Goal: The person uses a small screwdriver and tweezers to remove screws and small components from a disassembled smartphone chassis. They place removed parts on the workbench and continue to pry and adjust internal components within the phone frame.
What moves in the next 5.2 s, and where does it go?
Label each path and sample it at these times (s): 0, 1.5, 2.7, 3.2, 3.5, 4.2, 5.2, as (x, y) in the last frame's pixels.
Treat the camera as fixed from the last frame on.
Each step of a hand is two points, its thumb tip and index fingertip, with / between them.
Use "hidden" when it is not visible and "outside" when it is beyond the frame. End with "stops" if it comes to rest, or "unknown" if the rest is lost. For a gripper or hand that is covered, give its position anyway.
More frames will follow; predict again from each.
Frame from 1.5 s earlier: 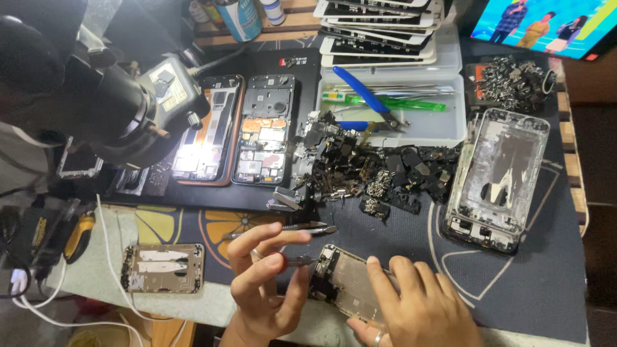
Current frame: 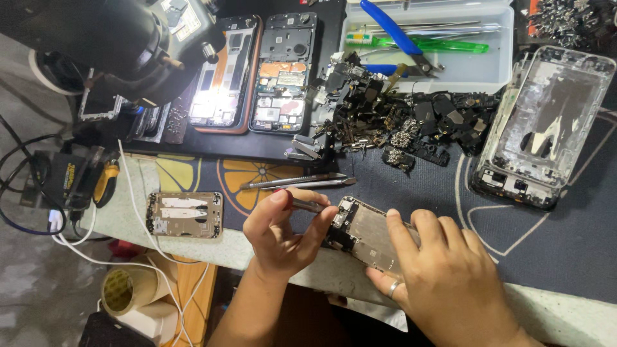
small screwdriver with red cap: (303, 203) (312, 198) (302, 202) (304, 206) (299, 204) (310, 186) (307, 206)
gold smartphone chassis: (378, 243) (382, 239) (378, 238) (379, 238) (379, 238) (383, 242) (391, 235)
left hand: (330, 209)/(278, 196) (327, 208)/(293, 188) (329, 207)/(281, 194) (333, 207)/(288, 200) (330, 207)/(275, 200) (334, 194)/(298, 178) (345, 213)/(277, 199)
right hand: (375, 274)/(395, 213) (371, 272)/(398, 211) (372, 271)/(399, 212) (375, 272)/(398, 213) (376, 273)/(399, 215) (377, 276)/(402, 216) (372, 229)/(367, 203)

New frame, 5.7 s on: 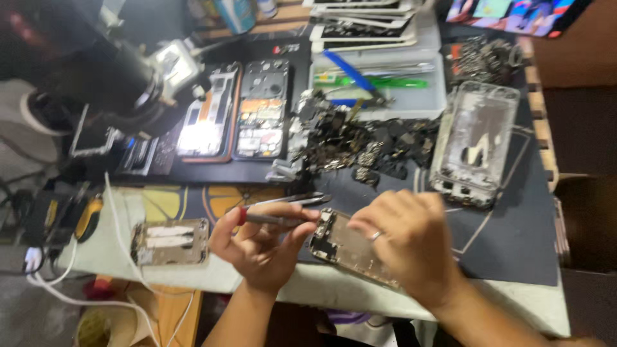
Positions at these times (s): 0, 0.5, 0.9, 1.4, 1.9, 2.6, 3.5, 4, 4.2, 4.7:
small screwdriver with red cap: (272, 220) (290, 217) (295, 216) (293, 216) (296, 217) (293, 221) (296, 212) (313, 212) (319, 212) (316, 208)
gold smartphone chassis: (362, 251) (351, 257) (355, 255) (359, 255) (359, 255) (359, 255) (348, 242) (350, 244) stops
left hand: (311, 229)/(246, 215) (315, 222)/(271, 206) (318, 220)/(280, 205) (317, 221)/(279, 204) (319, 220)/(280, 204) (306, 226)/(281, 214) (313, 220)/(284, 202) (314, 220)/(305, 208) (314, 219)/(312, 209) (322, 216)/(306, 198)
right hand: (354, 229)/(363, 227) (340, 231)/(329, 222) (342, 232)/(336, 227) (392, 157)/(396, 156) (361, 176)/(370, 173) (351, 223)/(369, 207) (355, 289)/(340, 233) (353, 289)/(343, 237) (358, 285)/(336, 227) (355, 288)/(341, 233)

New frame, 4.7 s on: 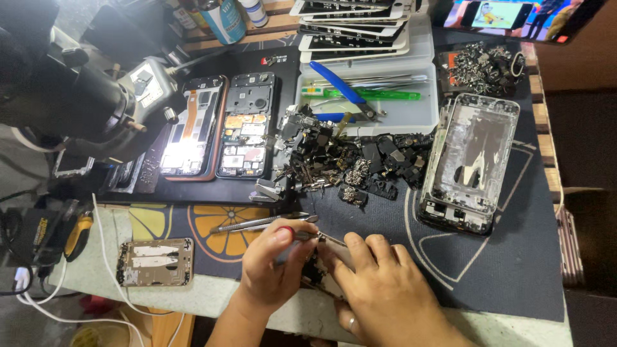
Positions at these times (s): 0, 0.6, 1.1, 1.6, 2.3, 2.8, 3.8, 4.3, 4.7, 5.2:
small screwdriver with red cap: (300, 235) (297, 236) (298, 237) (293, 239) (287, 238) (293, 236) (307, 228) (303, 232) stops
left hand: (310, 241)/(286, 228) (311, 240)/(282, 228) (306, 247)/(285, 238) (305, 242)/(282, 238) (305, 243)/(269, 234) (308, 241)/(278, 230) (306, 242)/(301, 228) (320, 241)/(290, 218) (316, 237)/(285, 217) (310, 239)/(286, 224)

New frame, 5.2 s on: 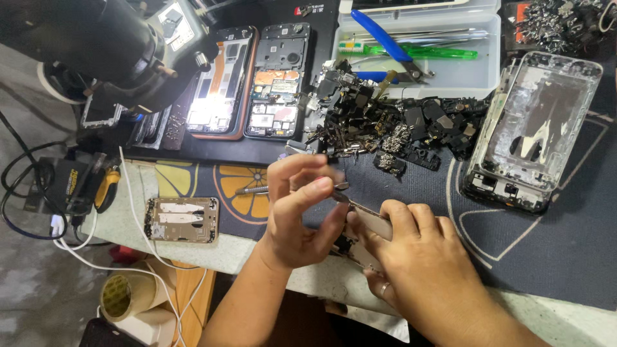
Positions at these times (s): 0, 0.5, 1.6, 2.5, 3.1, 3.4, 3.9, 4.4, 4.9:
small screwdriver with red cap: (336, 195) (323, 183) (297, 178) (310, 228) (317, 229) (316, 226) (318, 226) (313, 225) (272, 207)
gold smartphone chassis: (371, 244) (369, 243) (393, 248) (366, 255) (370, 260) (368, 258) (368, 259) (365, 261) (371, 275)
small black flex cable: hidden hidden hidden hidden hidden hidden hidden (342, 224) (354, 236)
left hand: (343, 201)/(323, 182) (340, 193)/(301, 165) (315, 187)/(251, 173) (317, 232)/(310, 213) (323, 233)/(315, 240) (323, 231)/(312, 240) (324, 232)/(313, 241) (322, 230)/(310, 235) (276, 212)/(296, 196)
right hand: (378, 276)/(352, 219) (376, 276)/(354, 221) (402, 168)/(398, 147) (357, 222)/(334, 212) (350, 225)/(335, 215) (349, 227)/(336, 218) (355, 221)/(342, 210) (354, 228)/(349, 216) (366, 239)/(362, 225)

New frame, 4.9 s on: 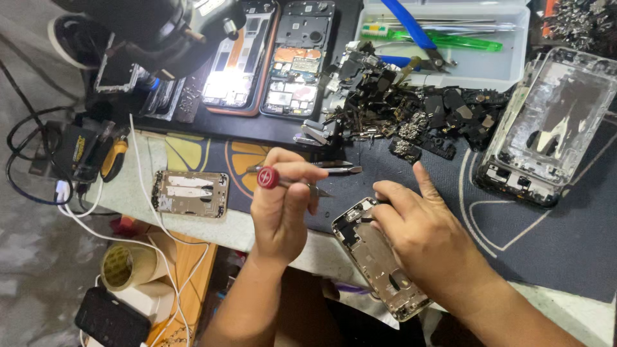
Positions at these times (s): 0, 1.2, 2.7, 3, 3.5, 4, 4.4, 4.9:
small screwdriver with red cap: (289, 183) (334, 200) (359, 196) (359, 191) (360, 195) (350, 197) (337, 191) (355, 190)
gold smartphone chassis: (384, 258) (375, 232) (383, 233) (385, 233) (388, 235) (390, 231) stops
small black flex cable: (367, 219) hidden hidden hidden hidden (376, 205) stops
left hand: (295, 188)/(314, 173) (342, 204)/(319, 191) (357, 204)/(344, 191) (362, 201)/(348, 185) (355, 197)/(341, 181) (359, 198)/(350, 188) (359, 196)/(347, 186) (363, 195)/(344, 179)
right hand: (380, 223)/(376, 208) (358, 261)/(373, 190) (369, 259)/(376, 192) (372, 260)/(376, 188) (386, 218)/(378, 188) (380, 215)/(388, 204) stops

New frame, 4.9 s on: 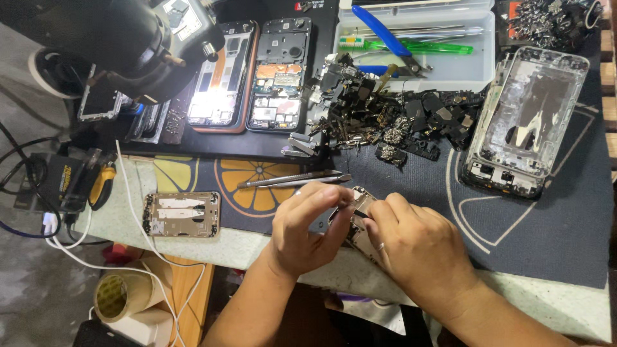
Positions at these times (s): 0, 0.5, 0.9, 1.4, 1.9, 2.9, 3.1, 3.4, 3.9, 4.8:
small screwdriver with red cap: (340, 201) (340, 203) (341, 199) (341, 203) (326, 202) (335, 145) (345, 143) (345, 143) (325, 140) (353, 142)
gold smartphone chassis: (378, 238) (378, 238) (378, 237) (378, 238) (377, 238) (394, 240) stops
small black flex cable: (362, 214) (363, 215) (362, 213) (364, 215) (361, 214) (413, 142) (410, 143) (398, 146) (406, 140) (393, 167)
left hand: (350, 206)/(328, 192) (354, 207)/(332, 190) (348, 209)/(327, 194) (350, 208)/(326, 189) (341, 205)/(302, 187) (356, 152)/(305, 132) (359, 153)/(310, 133) (363, 151)/(315, 131) (345, 149)/(301, 120) (385, 173)/(387, 161)
right hand: (368, 225)/(375, 213) (366, 225)/(377, 216) (368, 225)/(377, 216) (368, 225)/(377, 216) (369, 223)/(377, 216) (431, 147)/(406, 144) (426, 145)/(404, 147) (415, 145)/(397, 149) (419, 137)/(401, 143) (409, 172)/(410, 164)

